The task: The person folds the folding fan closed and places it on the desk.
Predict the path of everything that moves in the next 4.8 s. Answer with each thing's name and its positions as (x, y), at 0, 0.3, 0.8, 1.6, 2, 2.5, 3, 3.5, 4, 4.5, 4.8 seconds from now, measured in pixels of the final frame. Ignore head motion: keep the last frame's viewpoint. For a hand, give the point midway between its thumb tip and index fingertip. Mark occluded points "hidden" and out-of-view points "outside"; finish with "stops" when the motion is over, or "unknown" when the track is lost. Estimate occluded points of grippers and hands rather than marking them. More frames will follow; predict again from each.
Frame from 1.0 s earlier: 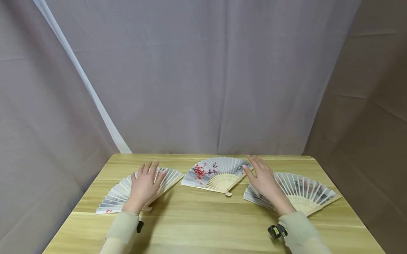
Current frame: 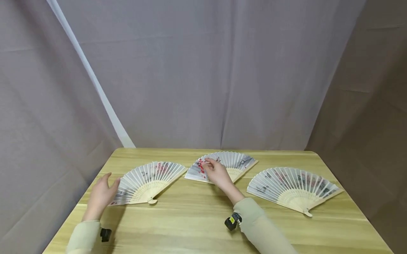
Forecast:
white folding fan with pink flowers and bamboo ribs: (148, 181) (148, 181) (148, 181) (148, 181) (148, 181) (149, 181) (150, 180) (153, 172) (166, 162) (181, 153) (191, 148)
left hand: (123, 175) (115, 182) (111, 188) (114, 189) (115, 189) (117, 189) (116, 191) (119, 188) (133, 179) (148, 164) (156, 156)
right hand: (210, 160) (199, 166) (191, 176) (180, 184) (176, 186) (172, 187) (173, 185) (178, 177) (192, 172) (206, 166) (215, 164)

